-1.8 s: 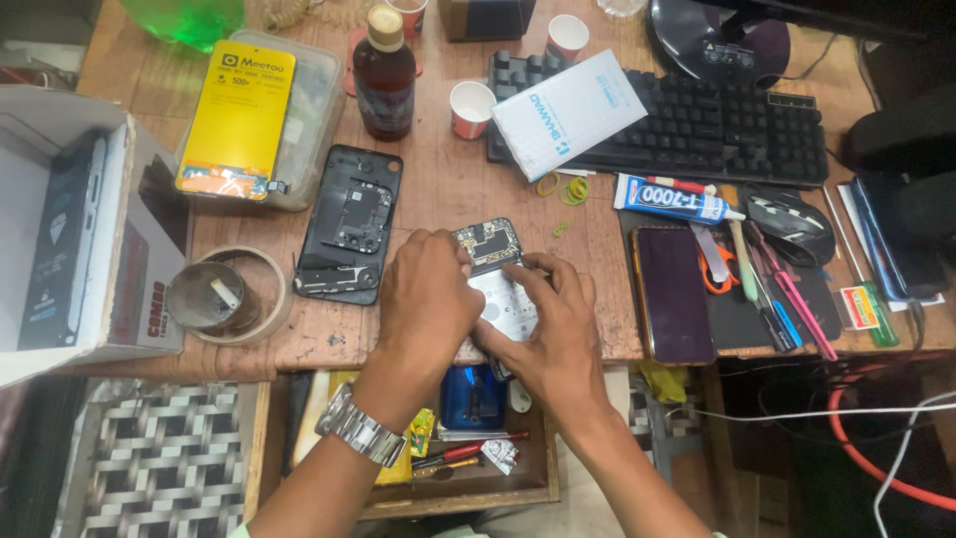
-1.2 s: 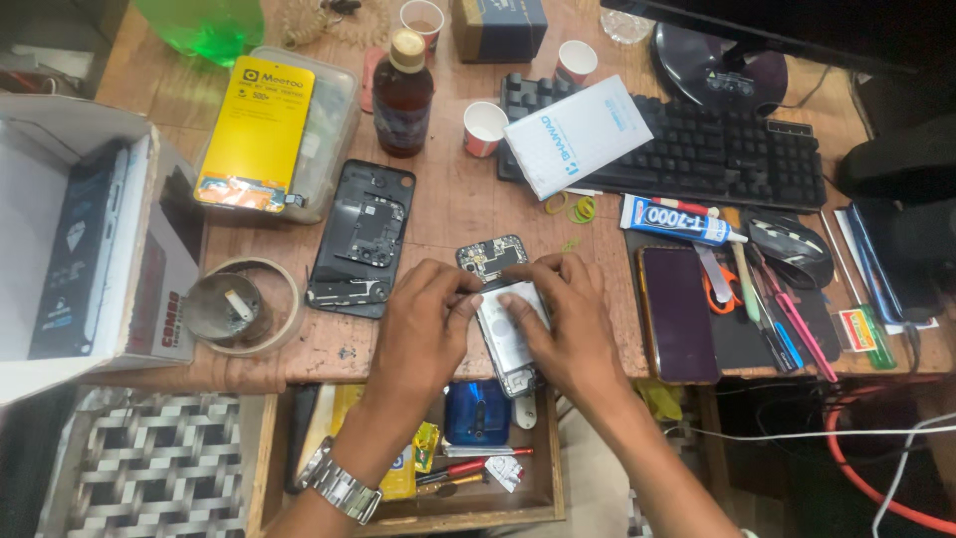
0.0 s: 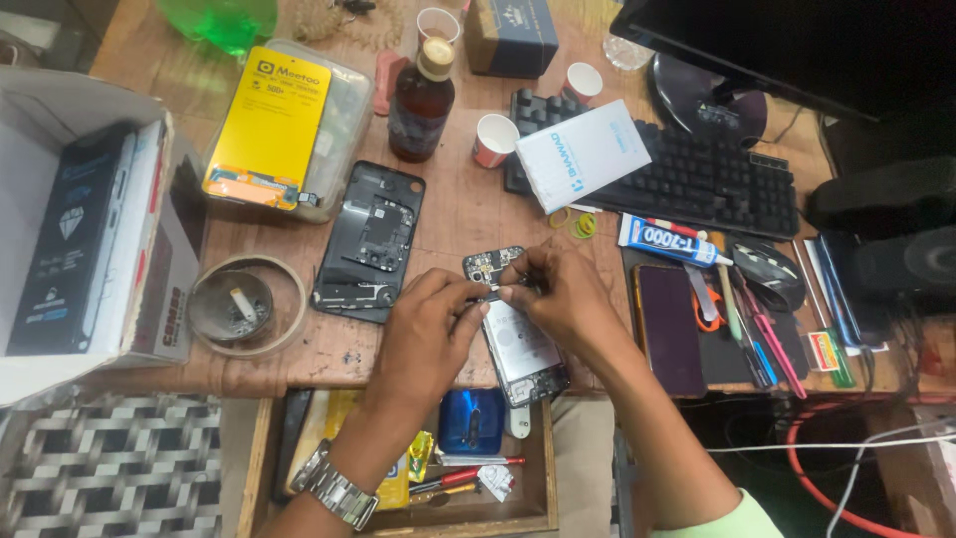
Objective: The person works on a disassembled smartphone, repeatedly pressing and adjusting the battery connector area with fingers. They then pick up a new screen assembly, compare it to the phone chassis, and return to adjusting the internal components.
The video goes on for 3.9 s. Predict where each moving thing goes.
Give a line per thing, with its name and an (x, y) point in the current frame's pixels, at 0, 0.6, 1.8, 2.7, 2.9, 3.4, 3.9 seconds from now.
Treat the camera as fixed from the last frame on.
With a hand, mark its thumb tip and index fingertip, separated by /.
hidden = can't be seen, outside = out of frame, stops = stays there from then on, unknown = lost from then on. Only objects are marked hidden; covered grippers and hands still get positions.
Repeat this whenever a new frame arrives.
small brush with pale green handle: (729, 294) (729, 294) (729, 294) (729, 294) (729, 286) (766, 266) (599, 255)
left hand: (487, 309)/(485, 291) (486, 305)/(487, 273) (484, 313)/(494, 285) (521, 332)/(506, 290) (521, 331)/(504, 289) (520, 329)/(500, 287) (516, 329)/(496, 289)
right hand: (507, 295)/(514, 283) (509, 294)/(514, 285) (515, 307)/(513, 285) (727, 295)/(762, 277) (713, 318)/(744, 308) (793, 299)/(802, 298) (656, 272)/(635, 239)

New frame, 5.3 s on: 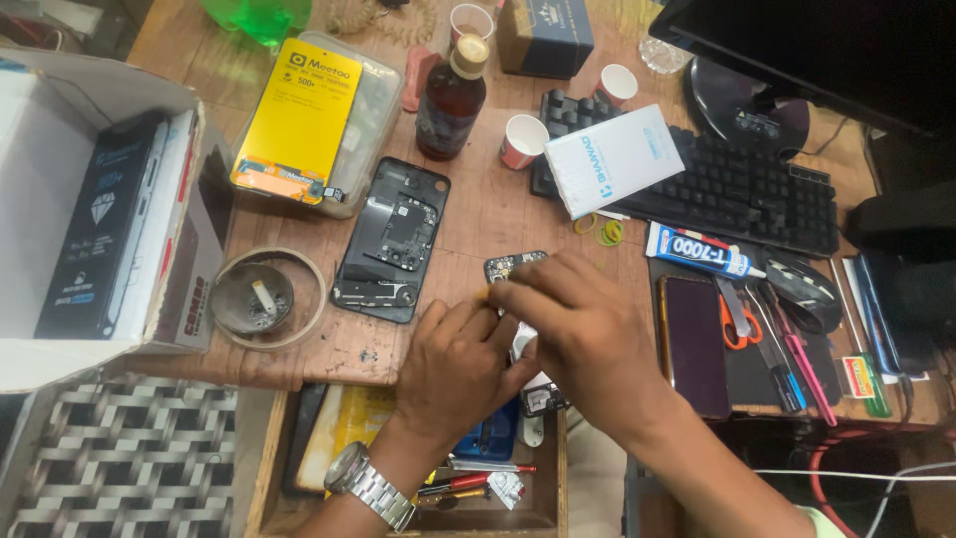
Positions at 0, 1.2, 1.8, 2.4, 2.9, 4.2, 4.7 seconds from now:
opened smartphone chassis: (530, 335) (542, 333) (552, 341) (544, 340) (543, 329) (541, 334) (537, 334)
small brush with pale green handle: hidden (834, 275) (779, 342) stops
left hand: (538, 344)/(515, 312) (543, 343)/(524, 298) (527, 328)/(522, 277) (500, 297)/(495, 259) (514, 294)/(498, 257) (504, 295)/(492, 264) (504, 294)/(491, 259)
right hand: (545, 322)/(511, 290) (888, 324)/(890, 314) (783, 351)/(896, 325) (530, 346)/(538, 309) (528, 343)/(531, 299) (525, 334)/(532, 294) (536, 339)/(527, 295)

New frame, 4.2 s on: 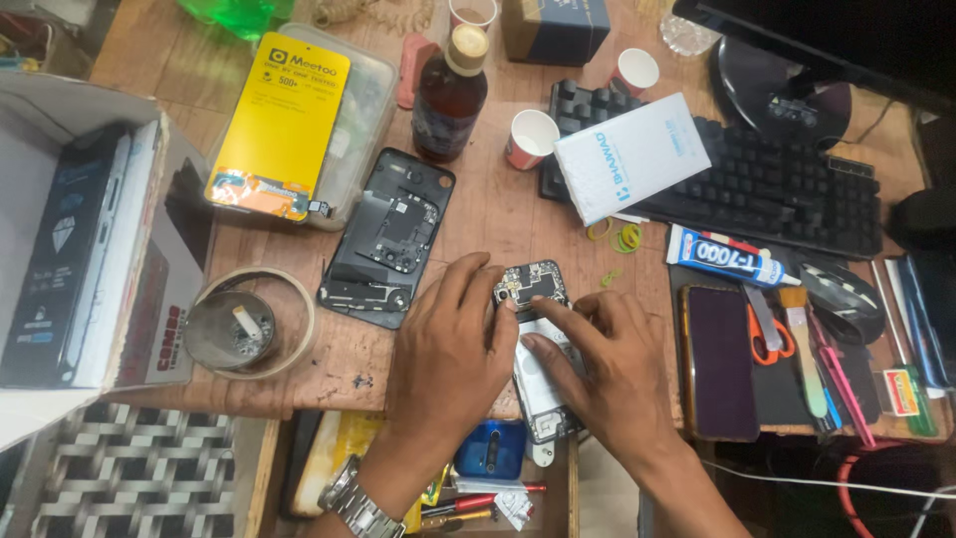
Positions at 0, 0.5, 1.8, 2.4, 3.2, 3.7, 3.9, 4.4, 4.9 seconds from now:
right hand: (528, 348)/(536, 305) (541, 353)/(530, 307) (533, 354)/(523, 311) (549, 371)/(519, 307) (539, 359)/(515, 312) (531, 345)/(514, 313) (543, 365)/(514, 313) (533, 355)/(515, 313) (532, 344)/(516, 321)

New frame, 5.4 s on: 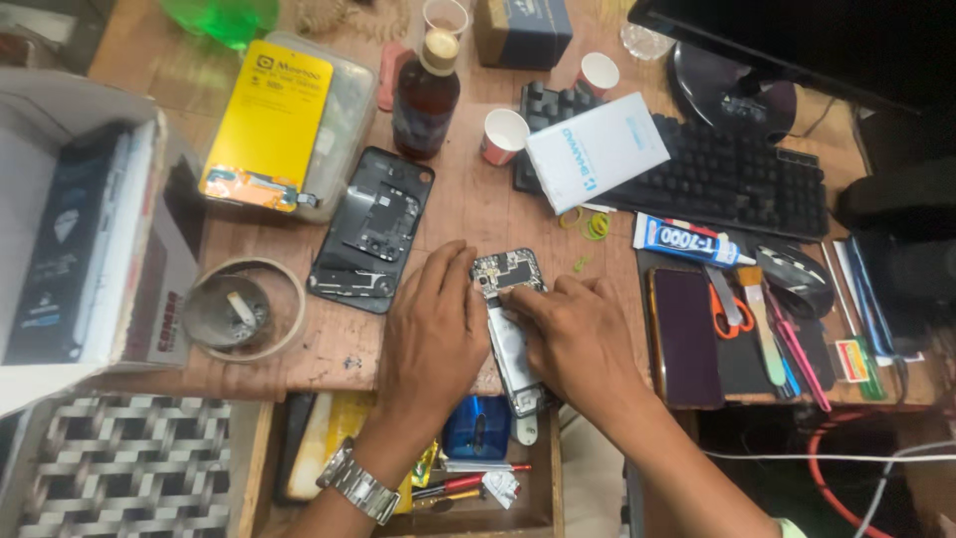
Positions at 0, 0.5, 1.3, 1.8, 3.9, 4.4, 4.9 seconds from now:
opened smartphone chassis: (521, 329) (525, 323) (518, 318) (522, 317) hidden hidden (659, 398)
white and purple Mtree box: hidden hidden hidden hidden (768, 149) (811, 185) (927, 399)
left hand: (473, 287)/(469, 249) (480, 292)/(486, 255) (501, 296)/(503, 265) (500, 293)/(502, 262) unknown
right hand: (519, 314)/(508, 297) (519, 318)/(508, 293) (554, 279)/(557, 276) (585, 324)/(589, 303) (828, 190)/(856, 199) (800, 196)/(827, 211) (909, 492)/(932, 445)

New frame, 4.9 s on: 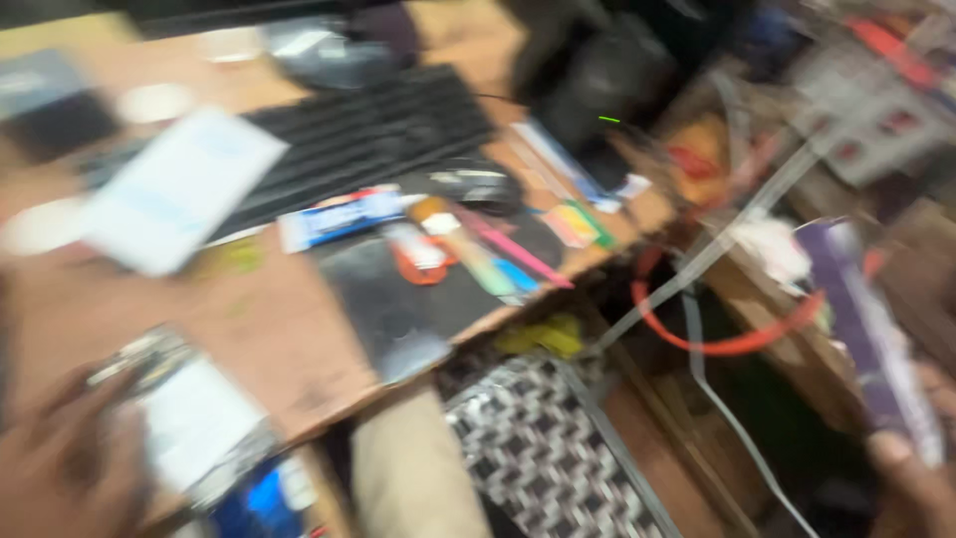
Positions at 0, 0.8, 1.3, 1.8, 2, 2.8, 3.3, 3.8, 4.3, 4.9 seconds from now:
white and purple Mtree box: (869, 341) (539, 340) (504, 311) (477, 339) (463, 335) (394, 347) (396, 340) (399, 333) (405, 342) (404, 359)
left hand: (171, 418)/(161, 375) (521, 339)/(501, 292) (490, 331)/(453, 260) (511, 356)/(513, 297) (483, 349)/(496, 287) (504, 470)/(452, 293) (465, 435)/(450, 297) (431, 407)/(435, 288) (495, 477)/(466, 288) (477, 493)/(458, 269)
right hand: (866, 433)/(886, 386) (516, 441)/(598, 362) (548, 404)/(556, 363) (540, 420)/(582, 380) (552, 408)/(586, 372) (519, 400)/(502, 389) (526, 401)/(537, 333) (502, 412)/(511, 357) (528, 391)/(503, 383) (527, 391)/(514, 386)

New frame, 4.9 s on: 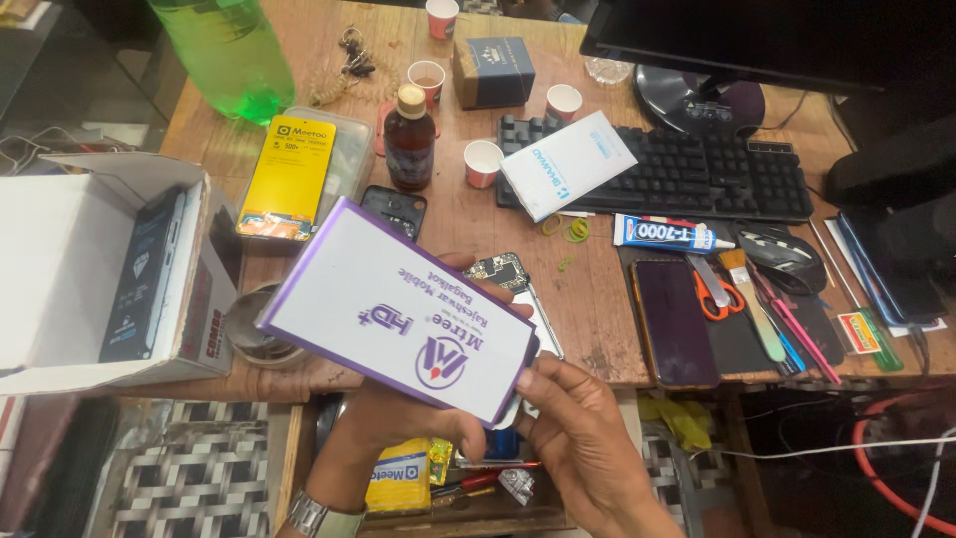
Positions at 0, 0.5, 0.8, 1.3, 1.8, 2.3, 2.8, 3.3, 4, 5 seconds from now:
white and purple Mtree box: (397, 314) (325, 287) hidden (289, 112) (330, 141) stops
replacement phone screen assembly: (523, 374) (514, 358) (576, 361) (610, 357) (608, 353) (533, 363) (502, 370) (501, 331) (517, 323) (530, 311)
left hand: (472, 453)/(461, 263) (390, 406)/(385, 219) (305, 280)/(303, 166) (355, 172)/(229, 108) (376, 186)/(270, 104) (527, 358)/(496, 308) (498, 359)/(507, 324) (496, 304)/(481, 251) (481, 234)/(487, 228) (492, 262)/(502, 248)
right hand: (529, 377)/(517, 373) (586, 374)/(564, 361) (665, 385)/(646, 364) (694, 393)/(685, 376) (672, 402)/(687, 391) (552, 446)/(555, 439) (579, 345)/(591, 288) (591, 314)/(589, 300) (579, 376)/(573, 363) (584, 370)/(577, 361)

